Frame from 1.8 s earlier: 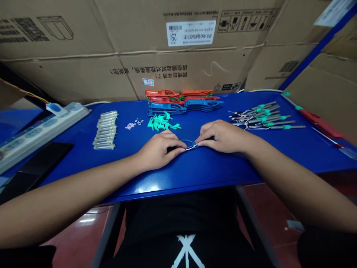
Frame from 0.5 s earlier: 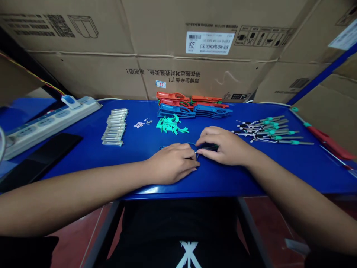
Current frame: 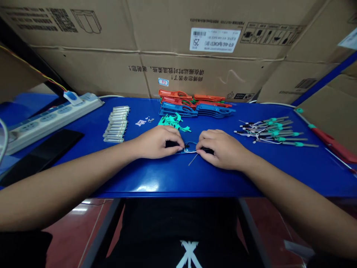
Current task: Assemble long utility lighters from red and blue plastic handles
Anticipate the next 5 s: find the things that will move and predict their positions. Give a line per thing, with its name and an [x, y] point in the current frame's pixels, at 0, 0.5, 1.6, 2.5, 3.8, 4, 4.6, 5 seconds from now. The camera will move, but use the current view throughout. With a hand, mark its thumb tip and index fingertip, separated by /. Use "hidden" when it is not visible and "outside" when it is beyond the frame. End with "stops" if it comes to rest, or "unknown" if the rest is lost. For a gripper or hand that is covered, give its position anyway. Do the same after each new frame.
green plastic trigger: hidden hidden hidden hidden hidden hidden [163, 120] [171, 114]
left hand: [181, 149]/[186, 150] [184, 156]/[189, 153] [186, 155]/[190, 154] [185, 155]/[189, 155] [159, 130]/[163, 127] [159, 129]/[161, 126] [162, 121]/[163, 120] [170, 116]/[171, 115]
right hand: [199, 151]/[198, 152] [199, 150]/[200, 153] [199, 151]/[198, 153] [206, 153]/[203, 152] [206, 145]/[202, 144] [206, 146]/[202, 144] [204, 146]/[201, 145] [194, 131]/[190, 129]

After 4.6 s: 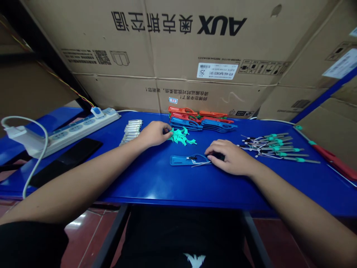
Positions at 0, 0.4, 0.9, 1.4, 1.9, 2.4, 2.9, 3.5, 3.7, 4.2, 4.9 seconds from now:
green plastic trigger: [172, 132] [181, 129] [189, 141] [193, 149] [199, 157] [199, 159] [198, 158] [197, 159] [195, 158] [195, 159] [194, 161]
left hand: [172, 134]/[171, 133] [180, 130]/[180, 129] [191, 147]/[192, 140] [193, 147]/[185, 156] [192, 170]/[197, 167] [193, 168]/[197, 165] [192, 162]/[193, 162] [186, 157]/[187, 158] [186, 158]/[187, 158] [186, 157]/[187, 158] [185, 161]/[188, 159]
right hand: [210, 157]/[206, 157] [201, 144]/[198, 142] [195, 145]/[187, 144] [197, 154]/[194, 150] [207, 159]/[205, 161] [206, 161]/[206, 164] [206, 161]/[206, 165] [204, 161]/[202, 164] [202, 161]/[201, 164] [202, 162]/[200, 166] [196, 163]/[197, 165]

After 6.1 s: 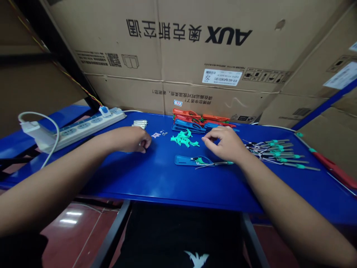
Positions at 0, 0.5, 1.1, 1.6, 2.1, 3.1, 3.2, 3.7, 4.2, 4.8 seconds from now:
clear gas cartridge: [134, 149] [133, 150] [159, 149] [159, 149] [159, 149] hidden hidden [166, 149] [188, 158] [187, 156]
small pink plastic lever: hidden hidden hidden hidden [163, 130] [189, 141] [190, 140] [191, 149] [193, 157] [192, 156]
left hand: [140, 151]/[143, 151] [142, 149]/[146, 147] [155, 138]/[155, 137] [157, 137]/[155, 137] [163, 130]/[160, 131] [197, 138]/[188, 144] [195, 137]/[189, 142] [165, 151]/[163, 147] [189, 161]/[193, 160] [188, 156]/[192, 157]
right hand: [204, 140]/[205, 144] [203, 144]/[203, 147] [204, 146]/[202, 148] [201, 149]/[201, 152] [200, 150]/[200, 153] [190, 144]/[189, 148] [192, 143]/[190, 147] [202, 147]/[203, 149] [198, 159]/[198, 162] [197, 158]/[196, 162]

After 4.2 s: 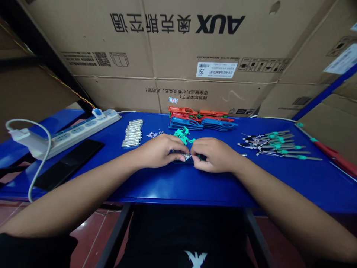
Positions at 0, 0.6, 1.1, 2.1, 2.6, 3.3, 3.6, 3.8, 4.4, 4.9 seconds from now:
left hand: [186, 159]/[190, 158] [185, 155]/[189, 155] [185, 152]/[188, 152] [184, 151]/[188, 153] [187, 153]/[189, 149] [183, 155]/[181, 155] [186, 162]/[186, 158] [187, 165]/[188, 160] stops
right hand: [196, 157]/[196, 160] [194, 156]/[193, 160] [194, 153]/[192, 155] [193, 153]/[191, 157] [194, 152]/[193, 154] [192, 156]/[192, 160] [193, 157]/[192, 160] [195, 157]/[195, 158] [198, 167]/[198, 167] [200, 160]/[199, 160]

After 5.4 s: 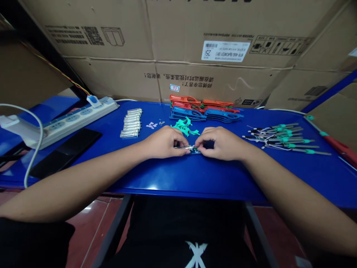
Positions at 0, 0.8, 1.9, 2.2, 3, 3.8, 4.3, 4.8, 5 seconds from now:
left hand: [189, 153]/[190, 150] [190, 154]/[190, 152] [191, 153]/[190, 151] [191, 153]/[191, 152] [191, 152]/[190, 151] [191, 154]/[191, 152] [177, 134]/[171, 137] [185, 152]/[180, 149] [184, 152]/[180, 150]

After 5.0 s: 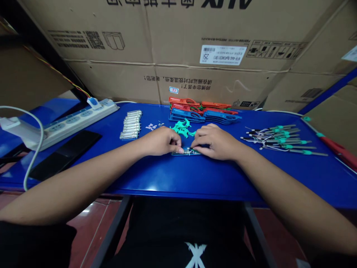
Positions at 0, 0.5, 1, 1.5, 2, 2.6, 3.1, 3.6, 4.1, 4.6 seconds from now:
clear gas cartridge: [185, 150] [185, 150] [185, 151] [186, 152] [185, 151] [183, 151] [180, 152] [178, 153] stops
right hand: [195, 149]/[191, 149] [196, 151]/[192, 152] [194, 150]/[193, 152] [193, 147]/[193, 149] [197, 153]/[194, 154] [198, 154]/[191, 154] [205, 144]/[199, 142] [213, 151]/[210, 152] [211, 151]/[208, 154] [211, 152]/[207, 154]

